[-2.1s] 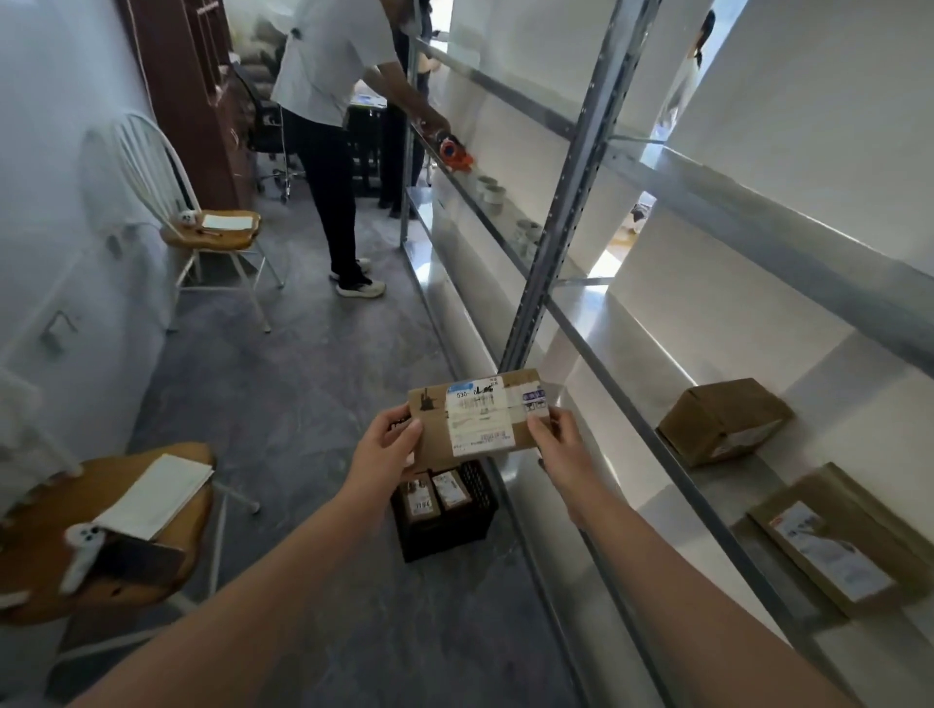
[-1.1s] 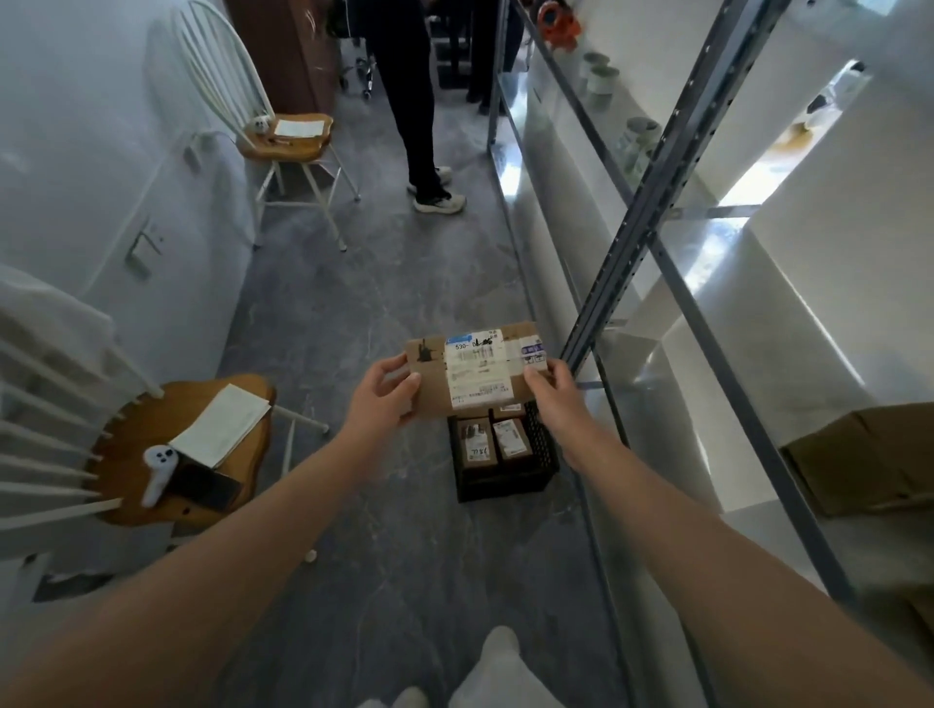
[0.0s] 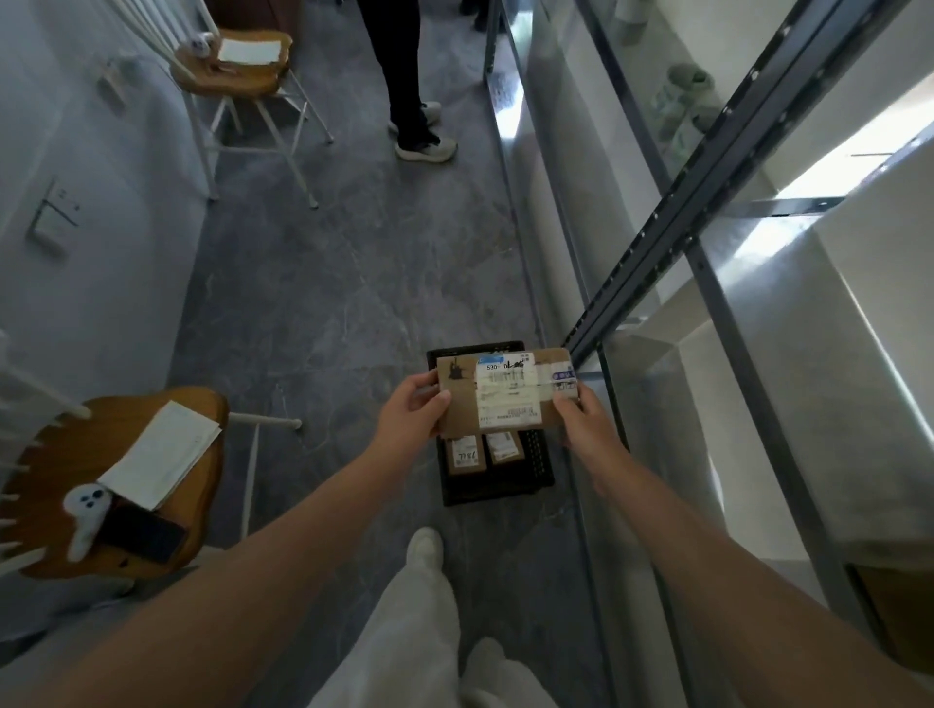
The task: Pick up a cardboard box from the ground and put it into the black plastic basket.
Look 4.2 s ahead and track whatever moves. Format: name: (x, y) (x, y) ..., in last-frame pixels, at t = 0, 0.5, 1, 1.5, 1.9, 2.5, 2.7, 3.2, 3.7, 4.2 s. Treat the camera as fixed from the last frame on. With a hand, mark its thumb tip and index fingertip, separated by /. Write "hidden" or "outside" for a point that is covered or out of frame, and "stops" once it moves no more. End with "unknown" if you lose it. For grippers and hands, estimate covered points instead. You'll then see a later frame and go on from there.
oblong cardboard box with white label and tape: (505, 391) (504, 343) (499, 399) (486, 457) (483, 464) (483, 475) (482, 463) (483, 472) (485, 460) (487, 417)
left hand: (445, 391)/(439, 372) (460, 348)/(453, 333) (476, 393)/(467, 390) (462, 450)/(457, 450) (459, 463)/(456, 456) (459, 474)/(456, 471) (455, 457)/(456, 457) (460, 469)/(452, 454) (465, 454)/(457, 432) (493, 349)/(485, 319)
right hand: (557, 395)/(556, 381) (541, 357)/(546, 349) (524, 390)/(529, 394) (503, 445)/(507, 449) (502, 460)/(504, 457) (499, 461)/(503, 465) (498, 454)/(500, 452) (497, 462)/(510, 450) (503, 446)/(512, 437) (515, 338)/(533, 316)

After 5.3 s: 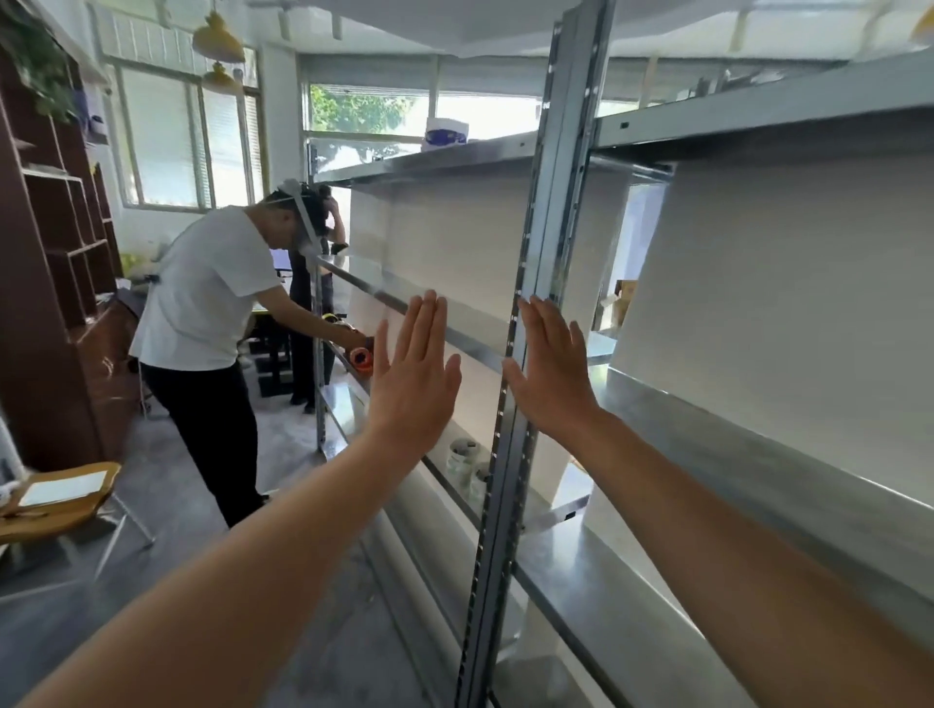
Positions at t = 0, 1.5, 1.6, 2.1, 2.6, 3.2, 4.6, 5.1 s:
left hand: (451, 354)/(431, 300) outside outside unknown
right hand: (505, 353)/(524, 296) outside outside unknown

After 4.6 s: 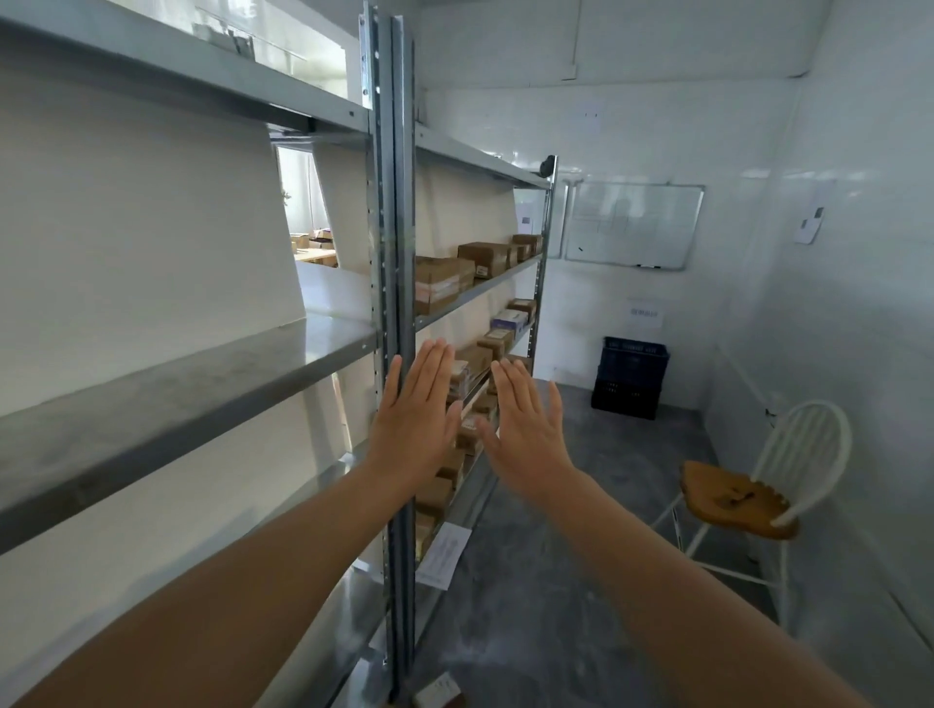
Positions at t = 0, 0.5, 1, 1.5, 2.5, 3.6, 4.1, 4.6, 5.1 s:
small cardboard box with yellow-logo label marked 7786: outside outside outside outside outside outside outside (453, 669) (450, 558)
left hand: (458, 401)/(444, 348) (524, 379)/(511, 335) (538, 399)/(525, 358) (497, 399)/(486, 363) (467, 445)/(456, 425) outside outside (450, 695)/(446, 680) (431, 585)/(431, 571)
right hand: (478, 411)/(496, 361) (534, 382)/(545, 341) (545, 406)/(553, 369) (500, 393)/(504, 368) (466, 449)/(468, 435) (443, 675)/(441, 656) outside (471, 659)/(460, 641) (475, 535)/(472, 548)

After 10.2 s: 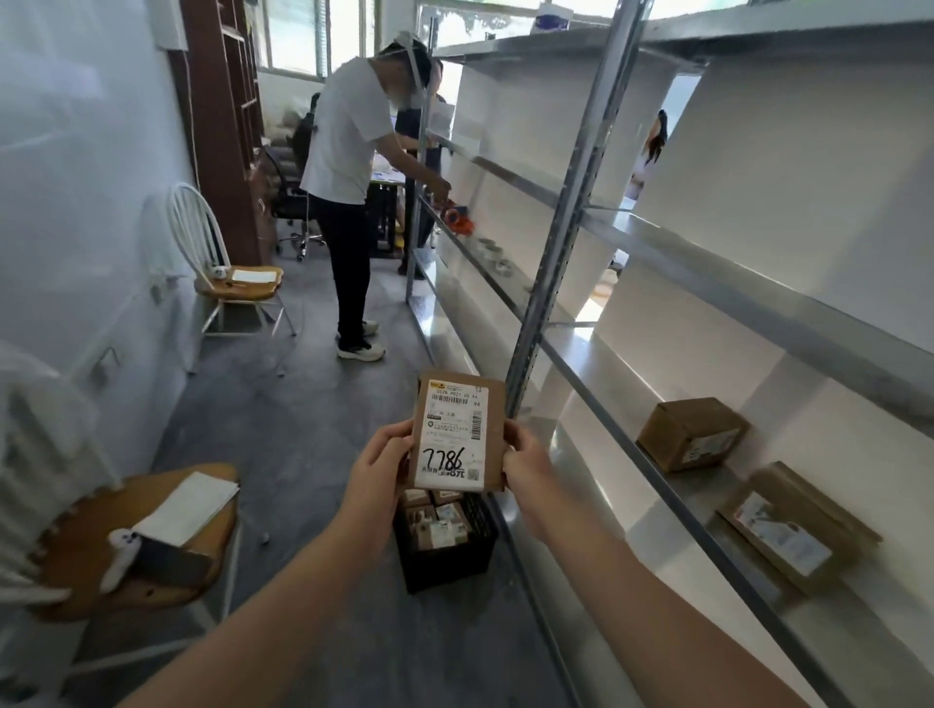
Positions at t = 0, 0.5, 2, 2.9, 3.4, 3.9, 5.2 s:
small cardboard box with yellow-logo label marked 7786: (457, 434) (426, 406) (470, 353) (407, 325) (414, 315) (446, 297) (441, 299)
left hand: (411, 444)/(425, 428) (385, 421)/(398, 408) (444, 370)/(448, 362) (383, 339)/(389, 332) (389, 329)/(395, 323) (423, 309)/(427, 303) (422, 306)/(427, 302)
right hand: (498, 442)/(490, 425) (465, 412)/(458, 396) (495, 360)/(486, 350) (433, 332)/(432, 325) (434, 324)/(430, 316) (464, 303)/(459, 298) (458, 306)/(458, 298)

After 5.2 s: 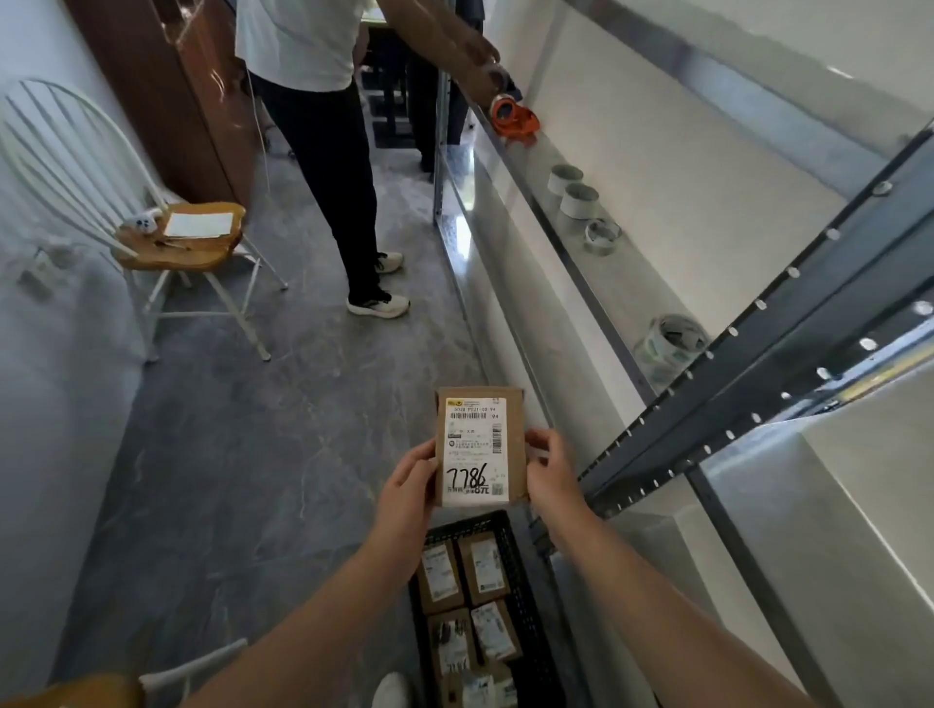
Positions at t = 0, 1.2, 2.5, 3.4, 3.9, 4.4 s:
small cardboard box with yellow-logo label marked 7786: (480, 447) (468, 581) (451, 557) hidden hidden hidden
left hand: (433, 463)/(446, 444) (450, 599)/(453, 573) (443, 503)/(438, 494) (635, 282)/(624, 180) (600, 279)/(597, 145) outside
right hand: (520, 448)/(520, 432) (487, 571)/(480, 565) (475, 494)/(480, 470) (682, 257)/(744, 173) (711, 304)/(830, 205) unknown

